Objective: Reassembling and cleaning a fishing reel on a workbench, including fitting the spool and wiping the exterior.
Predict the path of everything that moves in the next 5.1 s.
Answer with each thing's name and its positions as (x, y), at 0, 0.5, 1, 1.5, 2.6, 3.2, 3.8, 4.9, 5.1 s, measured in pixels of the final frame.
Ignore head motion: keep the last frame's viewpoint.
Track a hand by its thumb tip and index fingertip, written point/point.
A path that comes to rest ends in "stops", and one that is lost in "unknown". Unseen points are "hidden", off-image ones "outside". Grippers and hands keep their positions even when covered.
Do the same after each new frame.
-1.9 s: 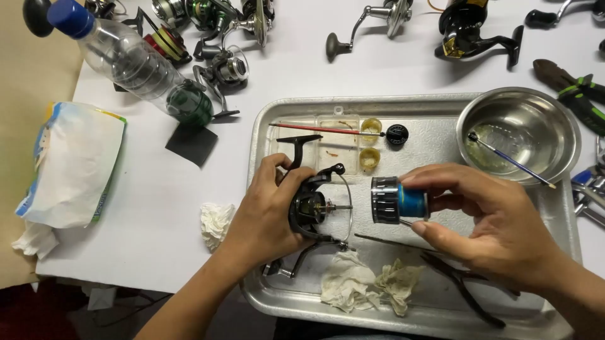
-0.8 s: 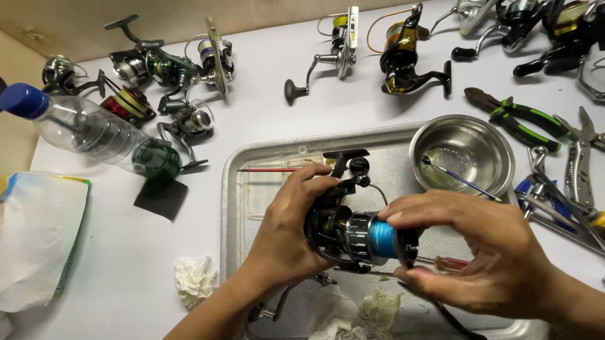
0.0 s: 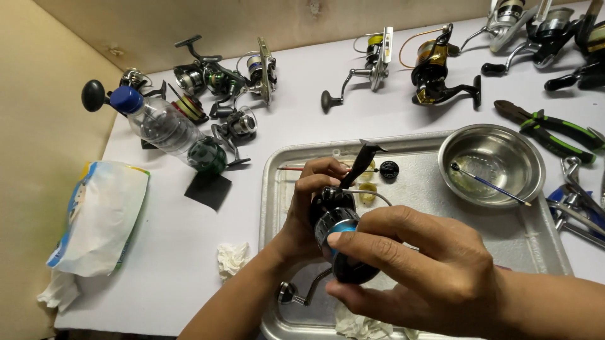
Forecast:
black spinning reel body: (329, 208) (327, 207) (332, 203) (331, 204) (330, 201) (329, 202) (331, 204) (336, 208) (343, 214)
spool with blue line: (344, 240) (340, 238) (348, 234) (347, 234) (348, 229) (348, 229) (349, 228) (367, 209) (382, 211)
left hand: (356, 224)/(334, 189) (350, 225)/(328, 188) (353, 212)/(333, 186) (353, 211)/(332, 187) (354, 215)/(331, 183) (357, 218)/(331, 183) (354, 211)/(332, 185) (373, 221)/(343, 175) (377, 229)/(351, 176)
right hand: (330, 288)/(339, 238) (319, 287)/(332, 235) (346, 266)/(344, 227) (332, 278)/(351, 227) (328, 273)/(343, 209) (351, 257)/(341, 220) (345, 260)/(344, 224) (388, 235)/(375, 191) (400, 229)/(397, 177)

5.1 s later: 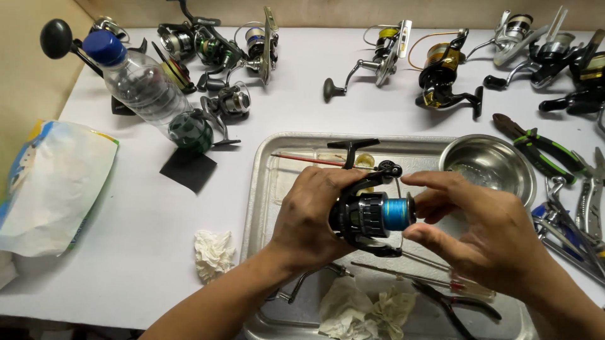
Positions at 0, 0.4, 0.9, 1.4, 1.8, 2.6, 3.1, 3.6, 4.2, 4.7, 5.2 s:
black spinning reel body: (346, 213) (345, 213) (347, 212) (342, 209) (312, 185) (312, 188) (334, 206) (340, 216) (344, 220) (346, 224) (347, 225)
spool with blue line: (389, 214) (390, 214) (390, 213) (383, 207) (325, 170) (336, 180) (368, 202) (381, 216) (386, 222) (388, 227) (390, 228)
black round drag knob: (388, 167) (388, 167) (388, 167) (388, 167) (388, 167) (389, 170) (437, 207) (445, 219) (436, 221) (423, 226) (423, 227)
left hand: (379, 232)/(361, 174) (373, 220)/(362, 173) (368, 218)/(363, 173) (378, 225)/(356, 170) (355, 203)/(306, 146) (361, 206)/(316, 153) (375, 235)/(350, 168) (379, 249)/(361, 177) (377, 254)/(365, 184) (378, 251)/(368, 187) (377, 248)/(368, 188)
right hand: (407, 235)/(409, 180) (413, 226)/(411, 183) (404, 239)/(407, 189) (434, 207)/(420, 185) (481, 151)/(463, 166) (392, 168)/(395, 169) (453, 204)/(443, 198) (457, 217)/(447, 211) (451, 225)/(451, 220) (435, 227)/(433, 225) (447, 239)/(432, 233)

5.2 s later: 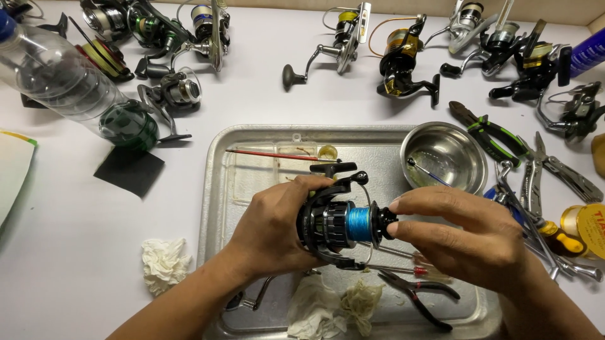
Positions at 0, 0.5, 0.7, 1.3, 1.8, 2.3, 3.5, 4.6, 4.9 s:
left hand: (342, 246)/(330, 183) (344, 245)/(329, 181) (346, 246)/(329, 183) (346, 238)/(325, 184) (349, 235)/(322, 183) (348, 235)/(322, 181) (331, 212)/(321, 187) (324, 203)/(324, 191) (324, 206)/(325, 183)
right hand: (410, 234)/(395, 228) (418, 227)/(399, 227) (405, 229)/(397, 220) (401, 229)/(402, 213) (405, 231)/(400, 215) (402, 228)/(398, 219) (392, 224)/(402, 248) (389, 202)/(388, 226) (395, 207)/(386, 203)

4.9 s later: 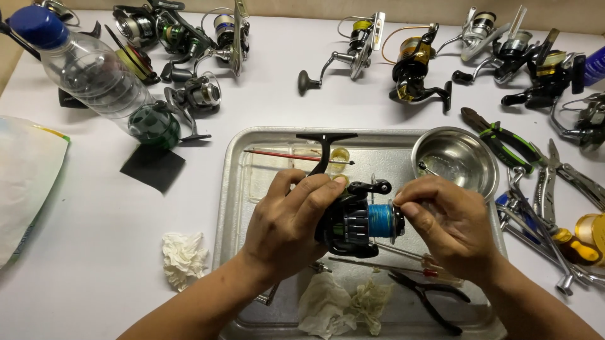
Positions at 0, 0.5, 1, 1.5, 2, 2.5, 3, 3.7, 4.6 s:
right hand: (406, 208)/(397, 204) (403, 240)/(397, 208) (402, 232)/(403, 210) (407, 253)/(400, 220) (400, 227)/(402, 205) (407, 216)/(401, 231) (399, 235)/(395, 211) (398, 225)/(385, 215) (395, 233)/(394, 206)

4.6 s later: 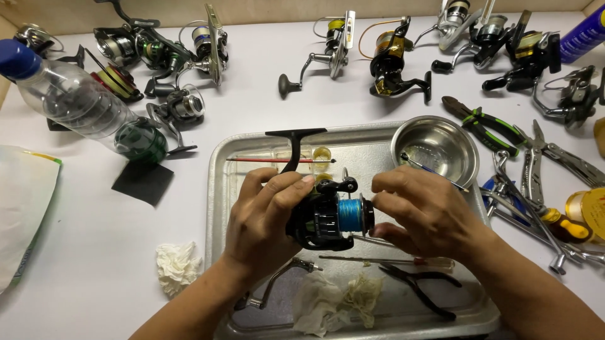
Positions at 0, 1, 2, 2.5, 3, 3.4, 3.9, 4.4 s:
black spinning reel body: (301, 218) (305, 222) (304, 216) (308, 213) (307, 218) (308, 217) (318, 221) (349, 246)
spool with blue line: (344, 215) (348, 220) (347, 213) (346, 209) (349, 217) (349, 214) (360, 228) (382, 280)
black round drag knob: (369, 214) (371, 220) (369, 212) (369, 207) (371, 216) (371, 212) (377, 229) hidden
left hand: (319, 201)/(314, 178) (312, 202)/(314, 185) (312, 196)/(315, 177) (298, 193)/(318, 174) (315, 200)/(321, 180) (303, 195)/(319, 180) (323, 203)/(327, 204) (356, 265)/(366, 257)
right hand: (376, 228)/(373, 201) (378, 227)/(381, 222) (374, 221)/(367, 201) (373, 194)/(367, 208) (375, 230)/(366, 204) (377, 198)/(377, 225) (430, 187)/(414, 170) (356, 226)/(346, 186)

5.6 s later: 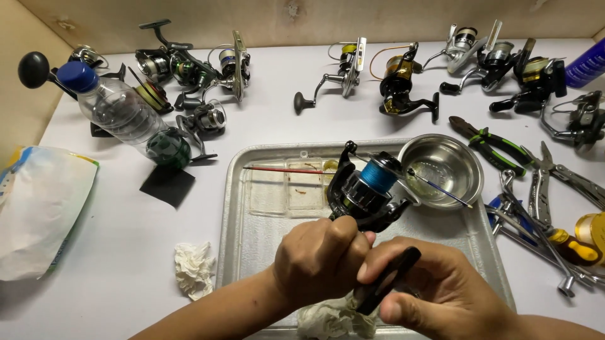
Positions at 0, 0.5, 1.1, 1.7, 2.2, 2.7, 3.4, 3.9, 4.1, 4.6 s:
black spinning reel body: (357, 215) (360, 224) (377, 202) (357, 217) (354, 221) (352, 221) (348, 232) (367, 215) (366, 235) (369, 232)
spool with blue line: (375, 179) (386, 181) (403, 158) (371, 178) (364, 184) (362, 186) (355, 199) (372, 177) (359, 195) (360, 194)
black round drag knob: (388, 161) (398, 163) (414, 139) (378, 159) (368, 168) (367, 170) (358, 182) (375, 158) (357, 178) (357, 177)
metal reel crank handle: (278, 280) (278, 280) (271, 284) (273, 250) (297, 245) (299, 242) (295, 231) (325, 233) (313, 242) (318, 248)
left hand: (369, 234)/(355, 243) (287, 219)/(290, 208) (261, 279)/(264, 272) (271, 261)/(253, 277) (286, 246)/(278, 287) (279, 249)/(283, 293) (294, 191)/(272, 186) (315, 270)/(317, 272) (289, 226)/(293, 218) (302, 233)/(294, 237)
right hand: (385, 307)/(367, 279) (427, 284)/(417, 290) (449, 260)/(438, 265) (431, 268)/(418, 280) (396, 283)/(387, 291) (392, 286)/(385, 294) (397, 301)/(391, 310) (412, 262)/(409, 274) (435, 244)/(429, 272) (439, 253)/(435, 281)

